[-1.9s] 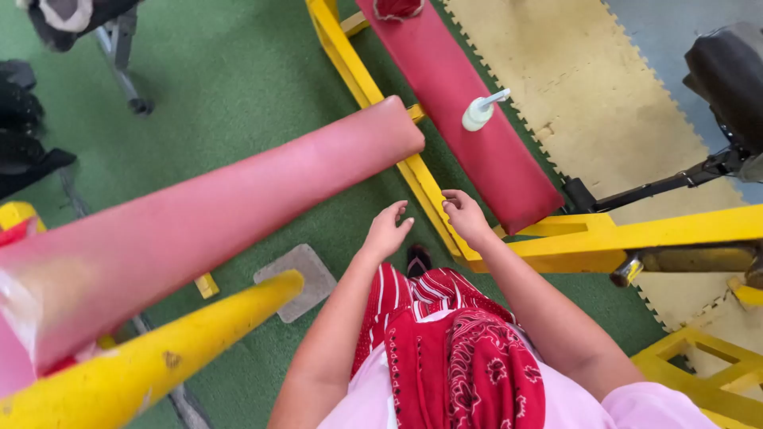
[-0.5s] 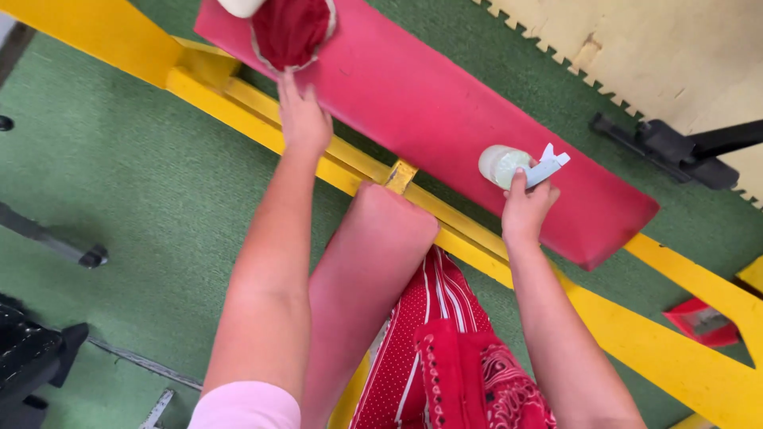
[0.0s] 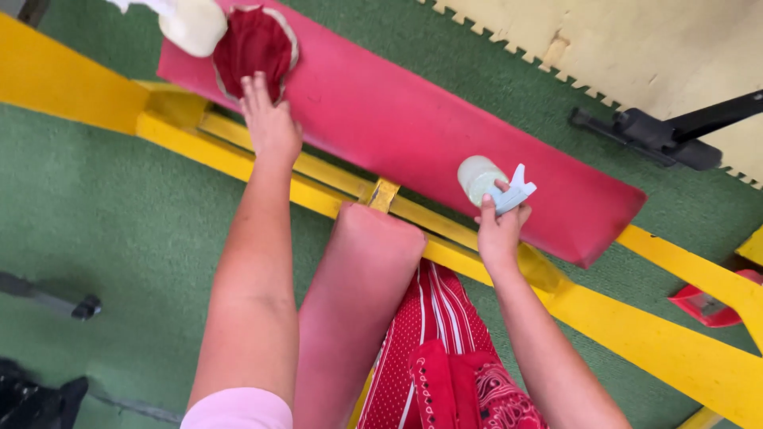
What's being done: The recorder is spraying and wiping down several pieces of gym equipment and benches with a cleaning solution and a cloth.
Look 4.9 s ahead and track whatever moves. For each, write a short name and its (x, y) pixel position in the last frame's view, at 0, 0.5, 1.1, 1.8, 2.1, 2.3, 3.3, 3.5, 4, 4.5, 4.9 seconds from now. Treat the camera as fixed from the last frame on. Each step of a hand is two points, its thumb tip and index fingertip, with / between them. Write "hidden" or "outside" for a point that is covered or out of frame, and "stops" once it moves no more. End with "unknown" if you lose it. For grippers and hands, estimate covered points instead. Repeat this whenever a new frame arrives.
spray bottle with pale blue trigger: (491, 187) (482, 187) outside hidden hidden hidden hidden hidden outside hidden hidden
round red and navy cloth: (255, 52) (325, 92) (454, 308) outside outside outside outside outside outside outside outside
left hand: (289, 118)/(282, 104) (326, 124)/(326, 112) (458, 296)/(432, 242) outside outside outside outside outside outside outside unknown
right hand: (490, 194)/(502, 178) (479, 199)/(488, 183) (529, 390)/(532, 356) outside outside outside outside outside outside outside outside

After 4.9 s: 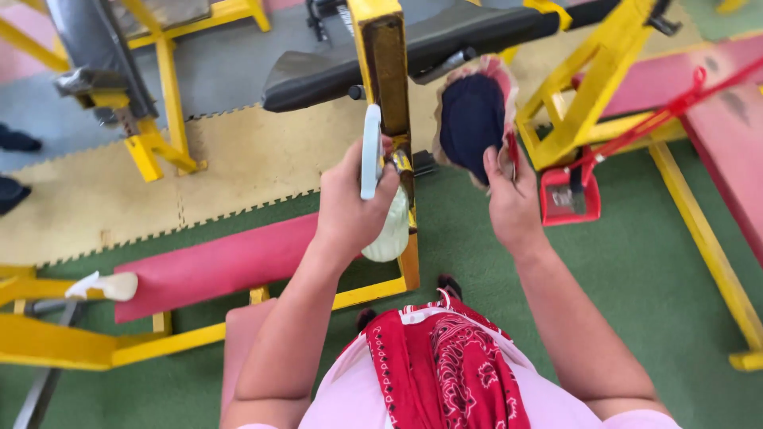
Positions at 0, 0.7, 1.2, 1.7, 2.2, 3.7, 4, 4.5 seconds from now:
spray bottle with pale blue trigger: (381, 209) (436, 220) (423, 221) (410, 218) (403, 223) (402, 222) (411, 216) (427, 212)
round red and navy cloth: (475, 122) (332, 7) (398, 109) (382, 78) (371, 12) (427, 179) (418, 172) (426, 165)
left hand: (390, 168)/(385, 141) (448, 212)/(453, 187) (439, 216)/(440, 184) (424, 221)/(431, 185) (414, 226)/(420, 199) (411, 222)/(430, 200) (420, 217)/(438, 200) (435, 210)/(447, 184)
right hand: (490, 156)/(489, 135) (352, 12)/outside (410, 142)/(386, 126) (356, 113)/(341, 80) (379, 60)/(356, 3) (417, 147)/(392, 138) (417, 171)/(399, 168) (428, 153)/(405, 130)

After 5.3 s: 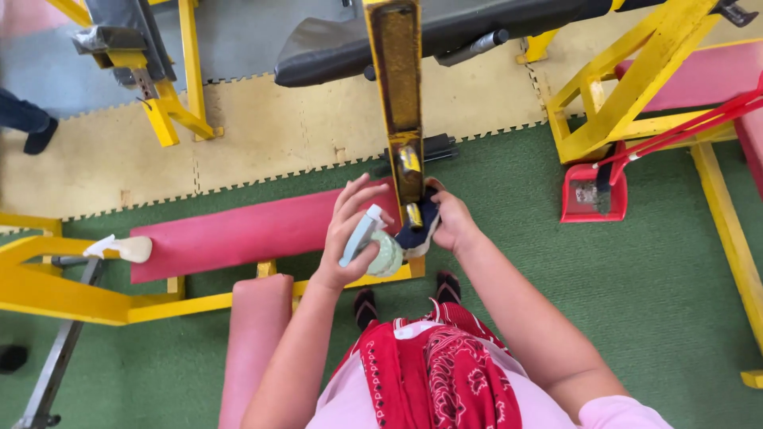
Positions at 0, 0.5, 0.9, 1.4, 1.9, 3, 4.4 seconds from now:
spray bottle with pale blue trigger: (374, 247) (335, 273) (351, 283) (422, 304) (564, 315) (652, 141) outside
round red and navy cloth: (418, 226) (400, 219) (456, 234) (474, 302) (638, 315) (703, 159) outside
left hand: (374, 249)/(387, 225) (340, 280)/(351, 257) (363, 283)/(376, 268) (445, 302)/(448, 287) (592, 311)/(592, 300) (671, 148)/(684, 131) outside
right hand: (432, 198)/(423, 182) (423, 219)/(408, 207) (478, 249)/(479, 222) (487, 307)/(472, 271) (654, 319)/(632, 280) (740, 159)/(718, 142) outside

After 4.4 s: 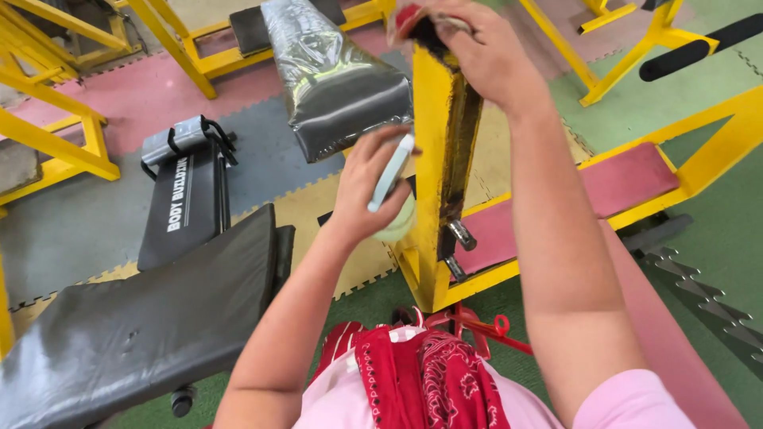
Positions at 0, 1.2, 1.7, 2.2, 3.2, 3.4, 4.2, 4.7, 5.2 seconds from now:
spray bottle with pale blue trigger: (393, 200) (373, 114) (383, 135) (392, 130) (405, 256) (420, 265) (452, 264) (441, 267) (448, 264)
round red and navy cloth: (420, 26) (450, 209) (423, 207) (421, 203) (517, 256) (465, 240) (431, 219) (446, 280) (452, 292)
left hand: (399, 185)/(414, 150) (393, 103)/(444, 51) (406, 122)/(427, 59) (410, 118)/(431, 56) (412, 246)/(422, 220) (425, 265)/(433, 248) (451, 273)/(468, 245) (439, 276)/(464, 251) (448, 273)/(468, 252)
right hand: (437, 38)/(427, 24) (423, 229)/(427, 204) (409, 224)/(412, 191) (400, 216)/(408, 201) (526, 262)/(516, 261) (475, 232)/(461, 230) (437, 216)/(423, 218) (445, 277)/(442, 271) (457, 290)/(447, 289)

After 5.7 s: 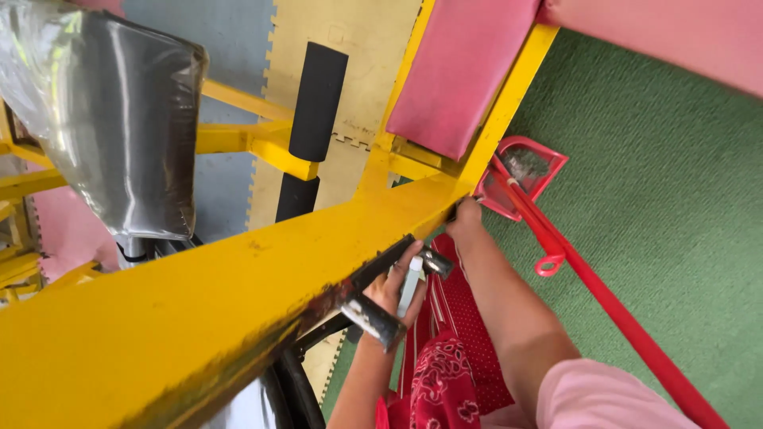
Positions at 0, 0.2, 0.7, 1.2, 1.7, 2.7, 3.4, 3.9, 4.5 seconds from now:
spray bottle with pale blue trigger: (410, 287) (411, 291) (414, 358) (476, 428) outside outside outside outside outside
round red and navy cloth: (459, 207) (458, 215) (452, 307) outside outside outside outside outside outside
left hand: (423, 281)/(419, 239) (421, 293)/(419, 252) (424, 360)/(415, 326) outside/(503, 411) outside outside outside outside outside
right hand: (464, 189)/(453, 183) (455, 211)/(443, 205) (473, 305)/(459, 287) outside/(545, 418) outside outside outside outside outside

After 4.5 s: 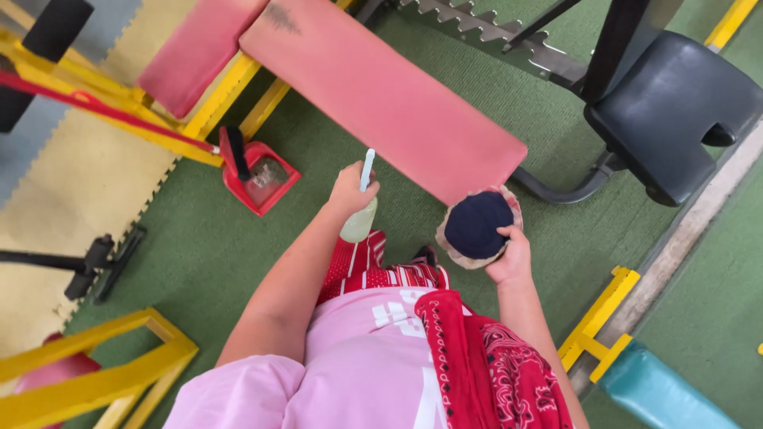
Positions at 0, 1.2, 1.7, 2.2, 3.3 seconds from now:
spray bottle with pale blue trigger: (361, 205) (283, 87) (291, 68) (342, 41) (341, 77)
round red and navy cloth: (478, 225) (419, 117) (325, 70) (452, 137) (509, 120)
left hand: (376, 183)/(370, 177) (287, 92)/(293, 77) (296, 73)/(299, 56) (344, 46)/(346, 30) (342, 83)/(343, 66)
right hand: (500, 231)/(493, 199) (415, 132)/(425, 114) (313, 85)/(309, 69) (444, 147)/(448, 129) (496, 135)/(509, 120)

